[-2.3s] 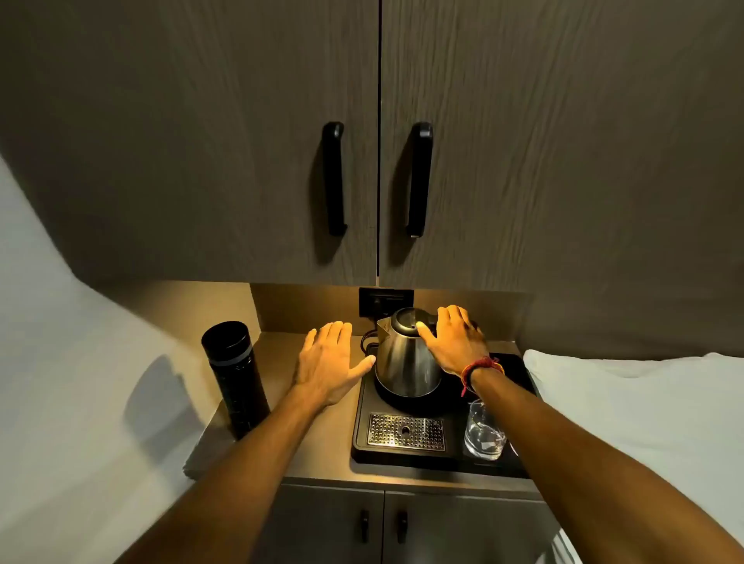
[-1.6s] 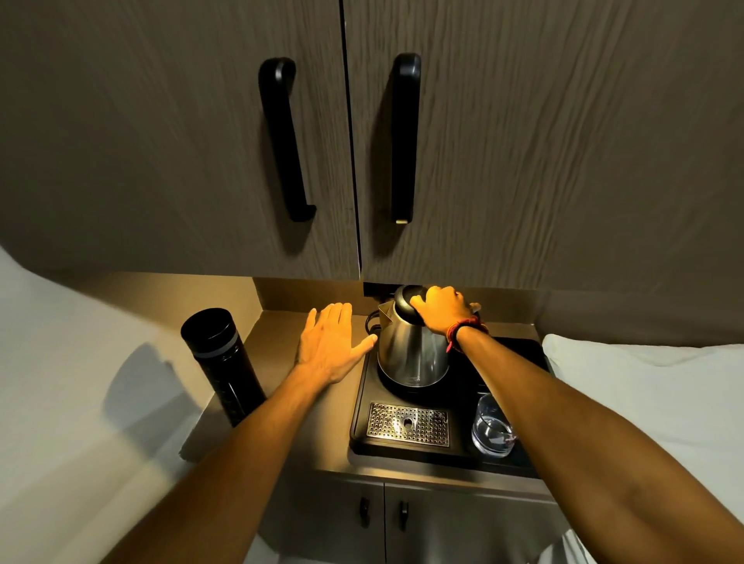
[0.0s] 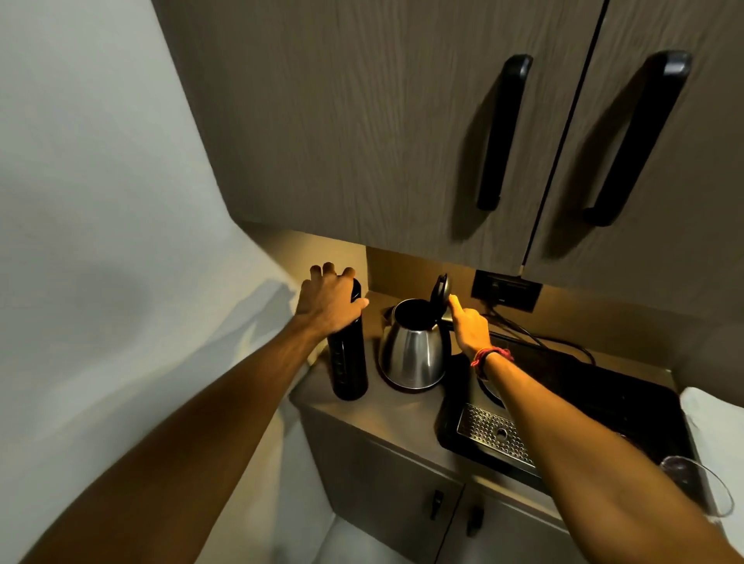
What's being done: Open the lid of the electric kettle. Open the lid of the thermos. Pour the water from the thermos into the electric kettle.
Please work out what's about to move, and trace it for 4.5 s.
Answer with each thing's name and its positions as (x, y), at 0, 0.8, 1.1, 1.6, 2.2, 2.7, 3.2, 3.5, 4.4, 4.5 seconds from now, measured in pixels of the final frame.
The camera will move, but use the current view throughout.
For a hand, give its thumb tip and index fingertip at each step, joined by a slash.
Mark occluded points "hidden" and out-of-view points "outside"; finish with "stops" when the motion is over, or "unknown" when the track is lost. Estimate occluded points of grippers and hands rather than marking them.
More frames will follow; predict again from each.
black thermos bottle: (346, 347) (346, 341) (346, 341) (345, 346) (345, 340) (336, 336) (333, 335) (337, 335) (342, 346) (339, 347)
round black thermos lid: (343, 290) (398, 405) (391, 406) stops
left hand: (365, 297)/(344, 274) (412, 420)/(392, 389) (372, 341)/(347, 323) (367, 346)/(339, 318) (371, 351)/(347, 323) (372, 348)/(348, 316) (369, 343)/(348, 312) (375, 344)/(352, 312) (364, 341)/(333, 317) (361, 343)/(329, 318)
right hand: (453, 309)/(451, 330) (442, 308)/(442, 316) (440, 307)/(443, 312) (442, 322)/(441, 299) (440, 318)/(450, 302) (438, 312)/(452, 301) (438, 311)/(452, 301) (438, 314)/(449, 302) (405, 311)/(419, 317) (403, 312)/(419, 315)

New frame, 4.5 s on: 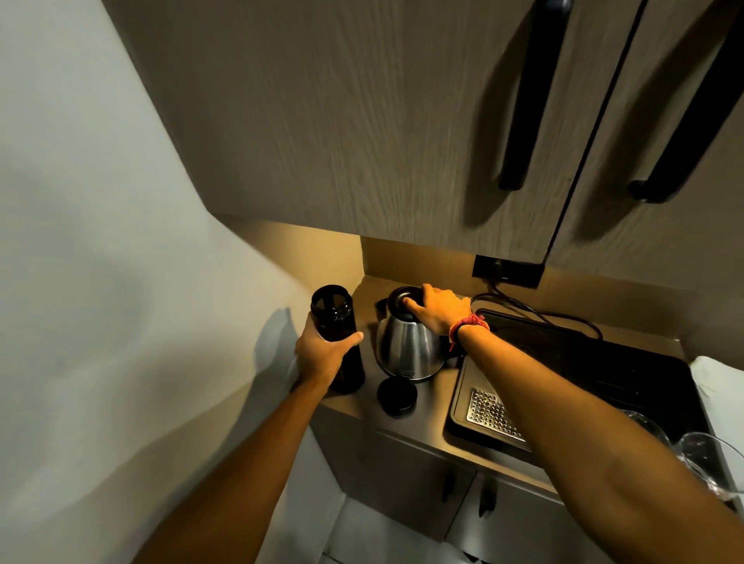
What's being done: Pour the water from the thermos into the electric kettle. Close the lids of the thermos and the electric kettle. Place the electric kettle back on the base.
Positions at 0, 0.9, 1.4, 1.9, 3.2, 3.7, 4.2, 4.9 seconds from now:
stainless steel electric kettle: (409, 338) (405, 334) (405, 334) (405, 334) (410, 341) (419, 325) (510, 321) (540, 341)
black thermos bottle: (339, 341) (342, 337) (341, 339) (338, 347) (332, 325) stops
round black thermos lid: (396, 395) (391, 372) (387, 357) (315, 296) (327, 289) stops
left hand: (362, 335)/(326, 311) (362, 345)/(328, 319) (361, 344)/(326, 317) (351, 330)/(314, 299) (424, 349)/(407, 285) (440, 327)/(417, 273) (549, 321)/(510, 287) (575, 346)/(535, 279)
right hand: (404, 300)/(421, 300) (374, 413)/(376, 388) (371, 376)/(376, 337) (306, 317)/(301, 278) (449, 324)/(447, 309) unknown

